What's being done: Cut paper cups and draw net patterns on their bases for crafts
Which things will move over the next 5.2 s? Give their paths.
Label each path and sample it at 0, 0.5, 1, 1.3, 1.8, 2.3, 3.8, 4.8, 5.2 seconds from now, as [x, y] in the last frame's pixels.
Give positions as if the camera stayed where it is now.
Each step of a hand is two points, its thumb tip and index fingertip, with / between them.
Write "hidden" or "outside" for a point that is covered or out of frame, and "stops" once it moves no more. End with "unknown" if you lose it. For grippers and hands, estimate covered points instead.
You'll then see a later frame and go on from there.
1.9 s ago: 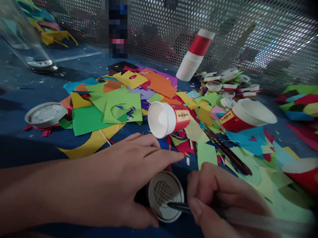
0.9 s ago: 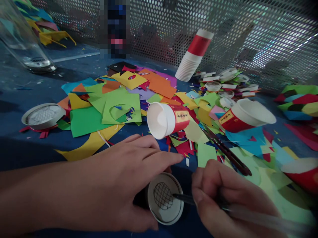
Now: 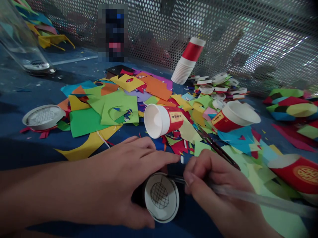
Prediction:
black pen with translucent barrel: [236, 194] [231, 211] [221, 215] [217, 211] [217, 207] [214, 216] [228, 207] [218, 198] [228, 195]
left hand: [147, 225]/[177, 165] [150, 226]/[178, 160] [150, 219]/[177, 164] [156, 213]/[176, 165] [157, 206]/[175, 163] [158, 207]/[175, 165] outside/[162, 173] [166, 236]/[163, 174] [165, 235]/[162, 174]
right hand: [181, 175]/[195, 188] [186, 179]/[197, 198] [188, 185]/[197, 202] [193, 185]/[197, 207] [192, 187]/[197, 203] [187, 189]/[194, 199] [169, 185]/[176, 191] [170, 180]/[179, 191] [174, 175]/[185, 187]

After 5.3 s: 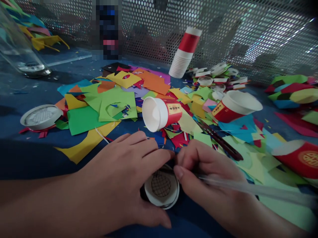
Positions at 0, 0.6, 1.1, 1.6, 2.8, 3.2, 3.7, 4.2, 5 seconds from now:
black pen with translucent barrel: [234, 185] [248, 195] [231, 188] [230, 193] [212, 213] [211, 206] [206, 209] [207, 210] [237, 206]
left hand: [170, 230]/[163, 170] [159, 223]/[162, 174] [164, 234]/[168, 161] [168, 224]/[172, 150] [169, 219]/[171, 145] [172, 216]/[169, 151] [172, 216]/[171, 146] [170, 212]/[170, 144] [148, 198]/[183, 154]
right hand: [176, 168]/[190, 176] [179, 171]/[191, 181] [177, 168]/[186, 179] [181, 167]/[187, 182] [185, 183]/[187, 192] [185, 185]/[187, 197] [186, 185]/[190, 201] [186, 187]/[190, 204] [184, 192]/[193, 200]

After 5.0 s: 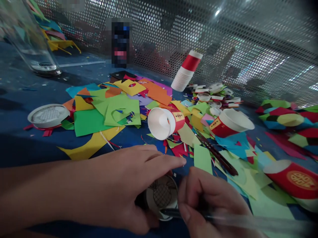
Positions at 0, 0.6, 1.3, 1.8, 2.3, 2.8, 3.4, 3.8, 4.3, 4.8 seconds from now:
black pen with translucent barrel: [234, 219] [233, 214] [229, 214] [227, 216] [231, 211] [232, 198] [231, 192] [229, 193] [229, 196] [230, 198]
left hand: [147, 208]/[184, 164] [143, 205]/[183, 167] [144, 202]/[184, 169] [146, 206]/[183, 164] [153, 224]/[186, 168] [152, 223]/[181, 171] [153, 228]/[186, 157] [152, 225]/[185, 155] [154, 227]/[186, 156] [154, 229]/[188, 160]
right hand: [183, 203]/[192, 212] [183, 204]/[196, 212] [180, 204]/[195, 211] [178, 202]/[196, 209] [181, 203]/[199, 209] [185, 195]/[199, 204] [183, 197]/[196, 202] [184, 200]/[199, 202] [184, 205]/[199, 205] [180, 202]/[195, 204]

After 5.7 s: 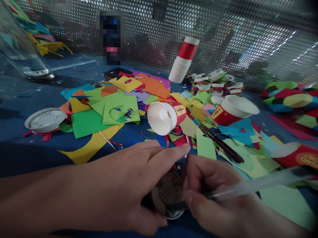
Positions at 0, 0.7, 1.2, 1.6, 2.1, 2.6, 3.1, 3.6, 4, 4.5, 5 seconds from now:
white paper cup base with net drawing: [168, 195] [169, 196] [168, 197] [166, 196] [168, 195] [162, 153] [164, 147] [164, 153] [178, 173] [178, 174] [177, 178]
black pen with translucent barrel: [238, 189] [248, 193] [245, 194] [248, 203] hidden hidden [241, 221] hidden hidden hidden hidden
left hand: [161, 227]/[193, 154] [158, 223]/[190, 153] [158, 231]/[193, 156] [153, 212]/[186, 154] [155, 221]/[187, 152] [151, 163]/[181, 125] [162, 155]/[187, 115] [170, 172]/[183, 121] [182, 200]/[213, 161] [173, 188]/[204, 153] [177, 207]/[197, 147]
right hand: [184, 203]/[199, 200] [183, 199]/[198, 200] [183, 202]/[198, 202] [184, 202]/[199, 205] [194, 194]/[209, 201] [224, 136]/[227, 145] [208, 154]/[190, 145] [199, 153]/[193, 158] [197, 165]/[191, 171] [197, 170]/[199, 178] [197, 175]/[195, 178]

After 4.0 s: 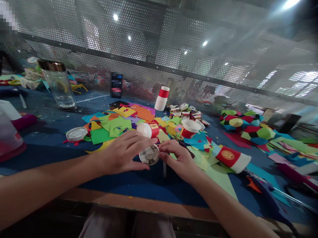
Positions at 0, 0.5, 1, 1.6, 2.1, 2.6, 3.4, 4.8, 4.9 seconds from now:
white paper cup base with net drawing: [149, 154] [150, 156] [149, 158] [148, 158] [147, 159] [147, 160] [145, 143] stops
dark thread snips: [186, 149] [186, 149] [186, 149] [186, 149] [186, 149] [186, 149] [184, 143] [207, 138] [208, 139]
left hand: [151, 166]/[157, 142] [149, 166]/[157, 142] [150, 173]/[155, 140] [149, 180]/[153, 142] [153, 176]/[153, 149] [152, 179]/[152, 149] [148, 154]/[149, 133] [148, 157]/[149, 136] [148, 158]/[149, 137]
right hand: [159, 152]/[158, 156] [159, 154]/[161, 159] [158, 156]/[158, 159] [155, 161]/[157, 159] [154, 162]/[157, 159] [154, 161]/[157, 160] [179, 144]/[183, 143] [208, 125]/[202, 127] [208, 127]/[201, 127]

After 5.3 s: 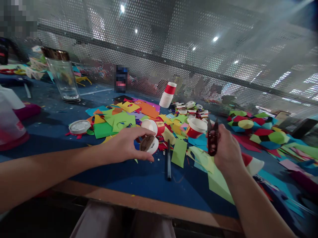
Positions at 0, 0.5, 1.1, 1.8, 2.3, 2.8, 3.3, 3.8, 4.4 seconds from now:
white paper cup base with net drawing: [149, 145] [149, 146] [149, 148] [150, 146] [151, 139] [149, 137] [151, 140] [150, 142] [149, 145]
dark thread snips: [213, 139] [208, 137] [201, 135] [195, 133] [199, 135] [167, 154] [162, 160] stops
left hand: [156, 159]/[155, 137] [155, 161]/[155, 137] [154, 164]/[155, 138] [155, 162]/[156, 137] [154, 155]/[154, 129] [153, 151]/[155, 129] [155, 156]/[158, 131] [152, 158]/[157, 132] [151, 161]/[155, 135]
right hand: [216, 122]/[213, 131] [198, 128]/[204, 132] [197, 130]/[202, 133] [189, 133]/[195, 131] [190, 136]/[191, 131] [164, 154]/[160, 158] [157, 156]/[155, 162] [159, 155]/[159, 164] [155, 156]/[160, 167]

